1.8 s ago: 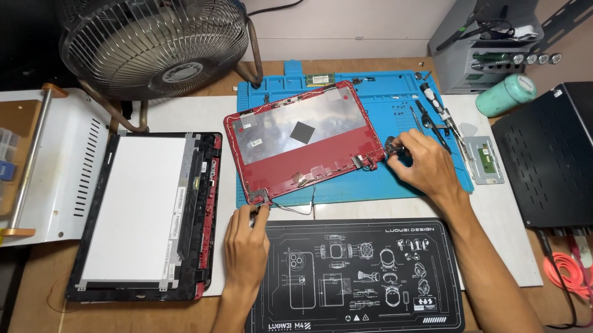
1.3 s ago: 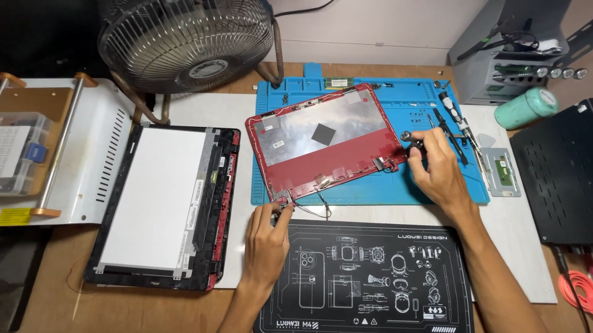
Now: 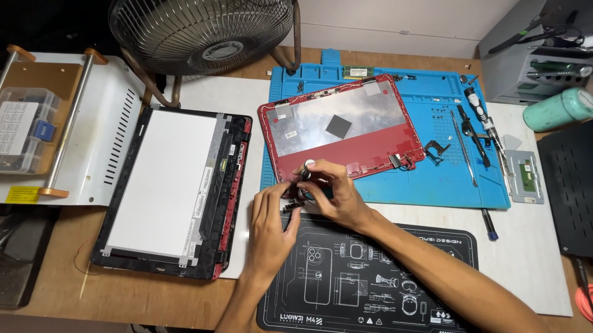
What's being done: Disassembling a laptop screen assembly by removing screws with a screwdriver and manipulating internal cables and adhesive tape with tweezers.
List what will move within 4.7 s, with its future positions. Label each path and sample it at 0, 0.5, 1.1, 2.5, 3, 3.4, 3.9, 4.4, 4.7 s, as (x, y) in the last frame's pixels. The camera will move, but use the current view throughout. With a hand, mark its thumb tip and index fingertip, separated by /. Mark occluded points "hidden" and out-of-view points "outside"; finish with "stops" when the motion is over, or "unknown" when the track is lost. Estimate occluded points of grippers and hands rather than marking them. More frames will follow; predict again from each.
precision screwdriver with silver cap: (305, 173) (294, 189) (295, 189) (297, 184) (297, 181) (292, 187) stops
left hand: (299, 208)/(289, 184) (298, 210)/(289, 185) (301, 210)/(282, 175) stops
right hand: (305, 186)/(310, 167) (295, 195)/(299, 182) (295, 198)/(297, 184) (297, 195)/(300, 178) (297, 195)/(299, 175) (296, 196)/(295, 180) (294, 197)/(295, 182) (295, 197)/(291, 184) (298, 195)/(295, 177)

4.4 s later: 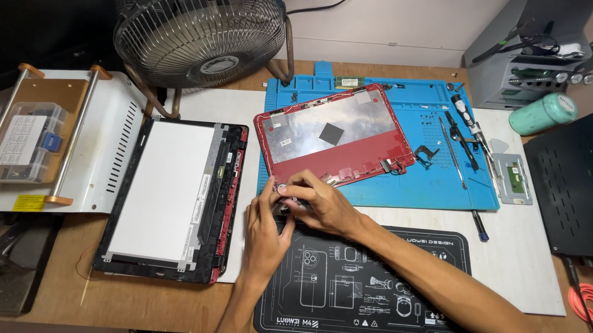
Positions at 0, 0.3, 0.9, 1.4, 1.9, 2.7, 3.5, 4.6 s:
precision screwdriver with silver cap: (283, 192) (285, 189) (321, 157) (441, 94) (428, 105) (448, 88) (297, 177) (282, 192)
right hand: (289, 201)/(284, 187) (291, 199)/(287, 181) (315, 168)/(313, 154) (435, 106)/(433, 100) (425, 118)/(438, 114) (440, 100)/(442, 91) (294, 189)/(308, 158) (281, 202)/(284, 188)

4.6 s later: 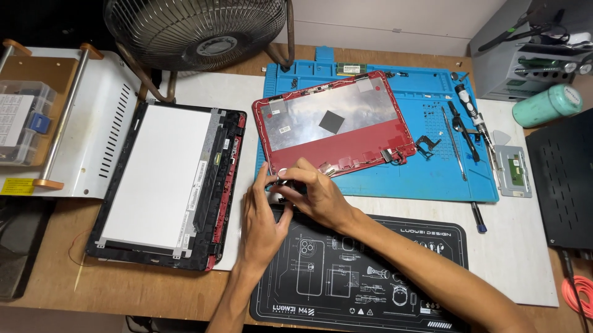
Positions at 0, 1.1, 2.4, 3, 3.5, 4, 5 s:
precision screwdriver with silver cap: (282, 179) (281, 172) (275, 179) (278, 177) (278, 177) (275, 177) (283, 167)
left hand: (290, 204)/(266, 165) (288, 205)/(265, 163) (297, 209)/(261, 163) (290, 205)/(260, 162) (281, 202)/(261, 163) (277, 201)/(261, 162) (267, 194)/(258, 167)
right hand: (280, 190)/(283, 175) (278, 184)/(281, 163) (276, 189)/(270, 172) (275, 187)/(269, 168) (276, 187)/(269, 169) (274, 190)/(268, 170) (281, 178)/(285, 156)

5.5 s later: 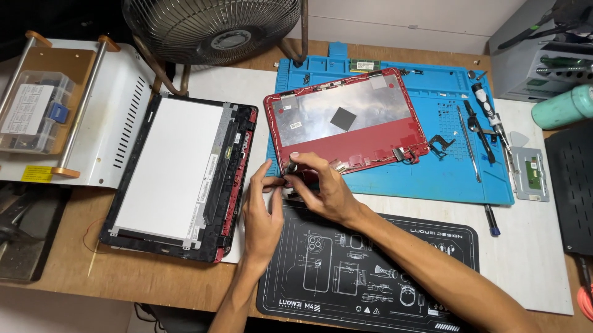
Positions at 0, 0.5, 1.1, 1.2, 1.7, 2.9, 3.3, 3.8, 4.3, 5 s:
right hand: (291, 179)/(293, 157) (288, 181)/(291, 163) (288, 181)/(284, 163) (286, 184)/(284, 163) (289, 182)/(284, 160) (290, 168)/(292, 144) (287, 168)/(287, 145) (286, 170)/(284, 147) (282, 170)/(278, 149) (285, 169)/(281, 144)

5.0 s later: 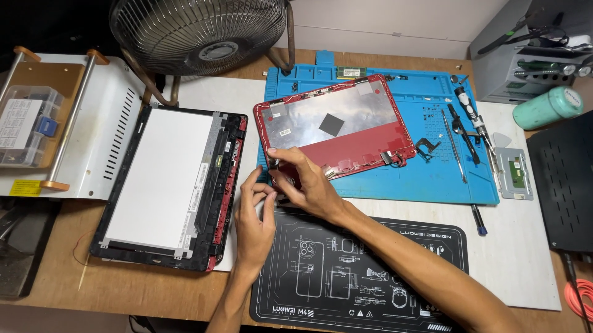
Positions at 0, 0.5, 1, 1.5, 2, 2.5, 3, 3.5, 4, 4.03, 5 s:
right hand: (274, 176)/(269, 152) (274, 175)/(270, 151) (274, 178)/(269, 154) (275, 178)/(270, 154) (276, 178)/(268, 155) (274, 180)/(269, 156) (275, 180)/(270, 154) (274, 179)/(269, 153) (274, 180)/(268, 153) (272, 181)/(268, 154) (283, 170)/(291, 138)

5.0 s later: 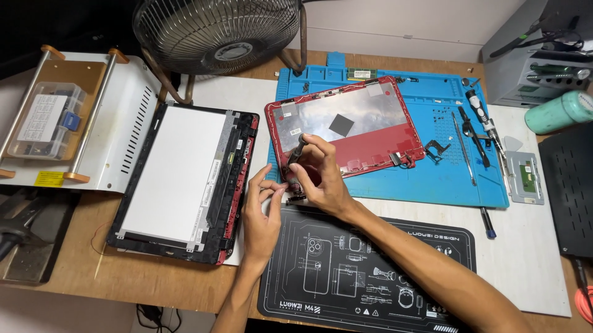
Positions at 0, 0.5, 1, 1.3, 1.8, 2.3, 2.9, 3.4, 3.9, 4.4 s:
precision screwdriver with silver cap: (296, 155) (294, 168) (297, 167) (312, 159) (340, 165) (407, 163) (413, 167) (414, 169) (413, 164) (421, 176)
left hand: (279, 190)/(269, 164) (280, 192)/(269, 164) (281, 192)/(274, 165) (281, 191)/(275, 166) (282, 192)/(279, 171) (284, 192)/(283, 171) (282, 191)/(280, 171) (282, 192)/(279, 171) (282, 192)/(279, 171) (306, 182)/(312, 165)
right hand: (294, 167)/(303, 136) (289, 180)/(301, 149) (292, 178)/(304, 150) (312, 175)/(318, 144) (342, 174)/(342, 159) (412, 163)/(405, 173) (403, 160)/(404, 170) (398, 163)/(403, 169) (406, 156)/(418, 175) (414, 155)/(424, 173)

